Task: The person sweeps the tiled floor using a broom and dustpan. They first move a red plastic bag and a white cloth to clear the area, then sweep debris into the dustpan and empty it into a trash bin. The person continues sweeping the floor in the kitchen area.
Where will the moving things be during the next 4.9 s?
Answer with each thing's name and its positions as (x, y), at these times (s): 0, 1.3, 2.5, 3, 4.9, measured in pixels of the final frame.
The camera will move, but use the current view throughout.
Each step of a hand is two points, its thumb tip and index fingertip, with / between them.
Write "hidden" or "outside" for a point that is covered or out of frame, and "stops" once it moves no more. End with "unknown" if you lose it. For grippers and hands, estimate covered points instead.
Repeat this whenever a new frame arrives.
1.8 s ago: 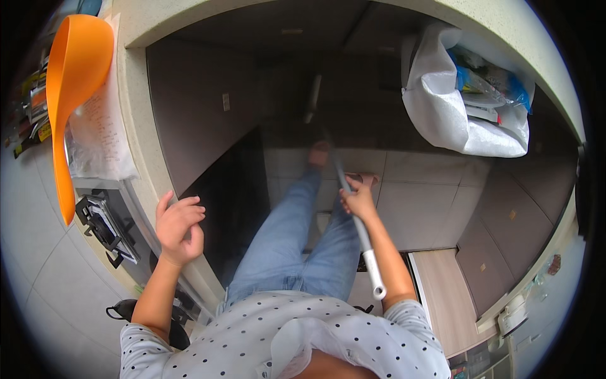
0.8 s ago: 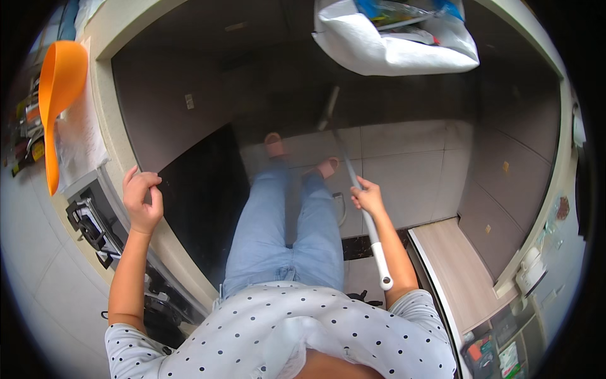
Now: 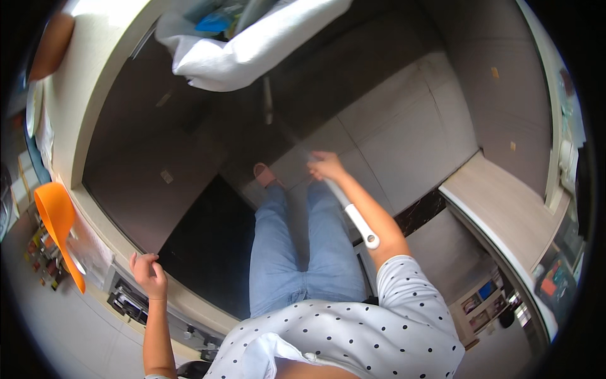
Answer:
grey and white broom: (308, 156) (399, 181) (411, 133) (412, 157) (471, 104)
left hand: (153, 264)/(155, 261) (254, 263)/(256, 261) (254, 182)/(257, 180) (294, 148)/(295, 149) (405, 96)/(401, 98)
right hand: (314, 166)/(316, 154) (400, 195)/(400, 183) (413, 144)/(412, 138) (423, 180)/(417, 169) (475, 112)/(468, 109)

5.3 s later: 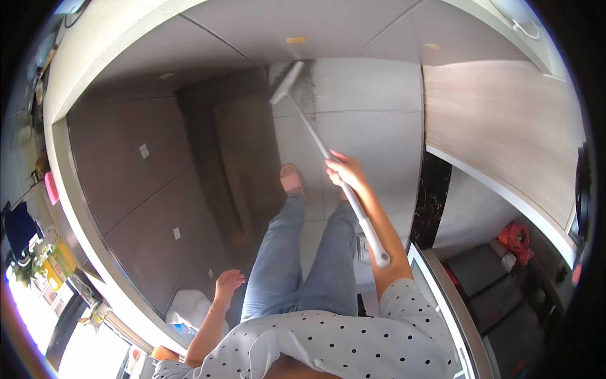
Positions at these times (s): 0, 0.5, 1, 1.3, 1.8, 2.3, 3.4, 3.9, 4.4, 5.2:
grey and white broom: (323, 148) (342, 167) (368, 174) (365, 180) (398, 193) (409, 187) (421, 148) (427, 128) (404, 147) (346, 112)
left hand: (236, 277)/(239, 272) (236, 269)/(239, 264) (255, 273)/(258, 269) (270, 274)/(272, 269) unknown
right hand: (327, 159)/(328, 147) (348, 188)/(350, 174) (376, 192)/(374, 175) (376, 191)/(369, 180) (404, 217)/(402, 201) (405, 196)/(406, 190) (422, 159)/(423, 153) (424, 137)/(424, 132) (407, 165)/(405, 149) (357, 126)/(350, 115)

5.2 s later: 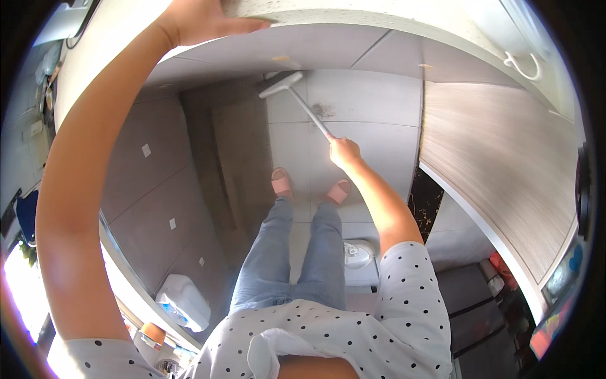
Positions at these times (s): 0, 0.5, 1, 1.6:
grey and white broom: (325, 131) (364, 161) (358, 174) (386, 205)
left hand: (256, 23)/outside (252, 20)/outside (233, 283)/(234, 281) (241, 278)/(242, 269)
right hand: (334, 146)/(329, 134) (381, 184)/(377, 172) (362, 194)/(366, 180) (384, 211)/(389, 211)

